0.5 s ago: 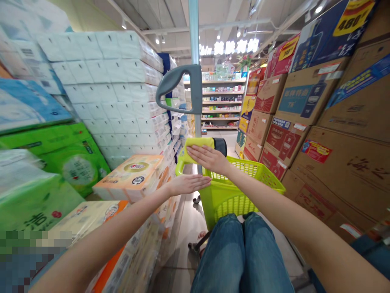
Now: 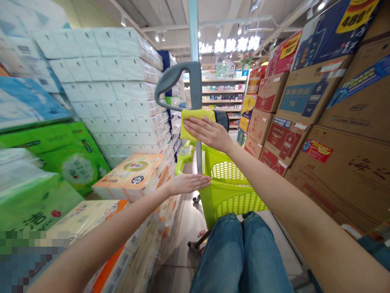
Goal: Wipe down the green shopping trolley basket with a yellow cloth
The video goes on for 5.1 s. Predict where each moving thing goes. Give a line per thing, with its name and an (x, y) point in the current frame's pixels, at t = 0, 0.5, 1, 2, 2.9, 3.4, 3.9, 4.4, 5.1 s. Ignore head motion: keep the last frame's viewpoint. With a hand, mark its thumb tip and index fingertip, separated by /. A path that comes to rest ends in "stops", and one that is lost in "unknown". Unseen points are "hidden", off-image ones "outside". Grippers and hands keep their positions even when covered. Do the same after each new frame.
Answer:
yellow cloth: (198, 122) (200, 153) (200, 151) (201, 120) (201, 162) (201, 158) (200, 126) (200, 128) (202, 122)
right hand: (199, 134)/(184, 128) (202, 162)/(189, 161) (201, 162)/(188, 159) (204, 136)/(187, 130) (205, 173)/(193, 172) (203, 168)/(190, 166) (203, 141)/(188, 135) (205, 143)/(189, 141) (204, 137)/(189, 132)

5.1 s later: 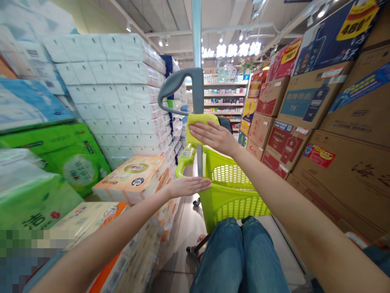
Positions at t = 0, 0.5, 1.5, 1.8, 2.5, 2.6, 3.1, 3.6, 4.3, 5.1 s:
yellow cloth: (203, 125) (203, 150) (219, 186) (211, 188) (245, 195) (238, 193) (224, 192) (218, 189) (228, 187) (217, 182)
left hand: (195, 185)/(210, 187) (195, 186)/(210, 189) (208, 199)/(211, 179) (201, 200)/(203, 181) (199, 200)/(204, 182) (198, 199)/(204, 182) (199, 201)/(205, 182) (200, 200)/(204, 183) (201, 195)/(206, 177) (203, 190)/(207, 175)
right hand: (205, 140)/(190, 136) (205, 162)/(192, 160) (226, 196)/(216, 180) (215, 196)/(208, 180) (245, 207)/(239, 190) (239, 207)/(233, 188) (228, 204)/(221, 186) (220, 201)/(214, 184) (229, 198)/(223, 182) (218, 193)/(213, 177)

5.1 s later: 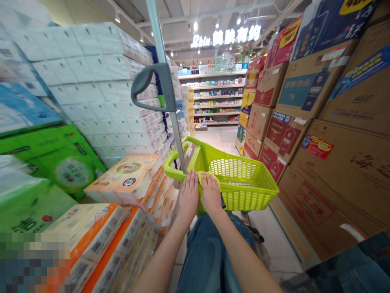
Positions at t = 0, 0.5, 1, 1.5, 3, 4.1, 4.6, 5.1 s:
yellow cloth: (208, 180) (235, 187) (219, 181) (209, 178) (209, 178) (211, 179) (215, 180) (232, 185)
right hand: (209, 191)/(204, 174) (233, 196)/(229, 180) (221, 192)/(215, 176) (208, 189)/(204, 173) (212, 188)/(210, 174) (211, 190)/(207, 174) (214, 190)/(212, 175) (230, 195)/(226, 179)

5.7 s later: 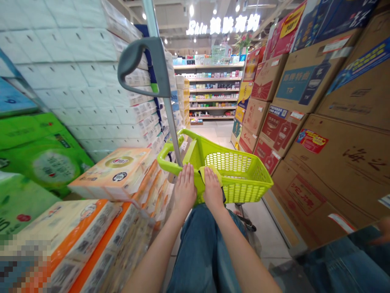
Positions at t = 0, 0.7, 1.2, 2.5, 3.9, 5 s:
yellow cloth: (210, 173) (205, 172) (231, 179) (206, 173) (218, 176) (205, 173)
right hand: (211, 187)/(205, 169) (204, 186)/(200, 167) (227, 190)/(226, 171) (207, 185)/(202, 167) (216, 185)/(214, 170) (203, 183)/(199, 167)

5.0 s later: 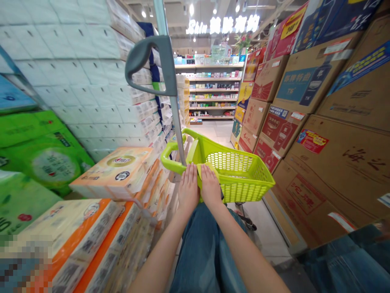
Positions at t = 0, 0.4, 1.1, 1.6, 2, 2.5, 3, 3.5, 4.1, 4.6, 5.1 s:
yellow cloth: (208, 172) (242, 179) (225, 176) (210, 172) (225, 177) (227, 177) (218, 176) (236, 180) (230, 178) (218, 175) (236, 179)
right hand: (206, 182)/(201, 166) (239, 189)/(235, 174) (225, 188)/(220, 171) (210, 181)/(206, 167) (225, 187)/(220, 171) (223, 186)/(220, 171) (218, 186)/(213, 169) (230, 185)/(228, 172) (229, 187)/(224, 172) (216, 185)/(212, 168) (235, 189)/(229, 173)

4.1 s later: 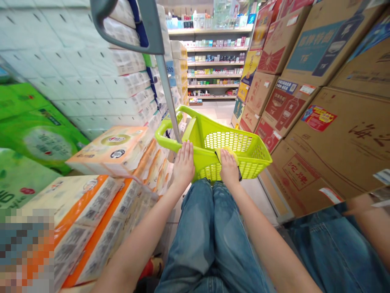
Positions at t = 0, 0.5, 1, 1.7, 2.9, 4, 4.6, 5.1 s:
yellow cloth: (227, 156) (215, 153) (233, 157) (205, 150) (232, 157) (236, 157) (216, 154) (224, 155)
right hand: (226, 165)/(221, 150) (212, 162)/(209, 146) (232, 167)/(227, 152) (204, 160)/(198, 144) (230, 166)/(226, 151) (233, 168)/(230, 152) (216, 165)/(209, 148) (220, 167)/(218, 149)

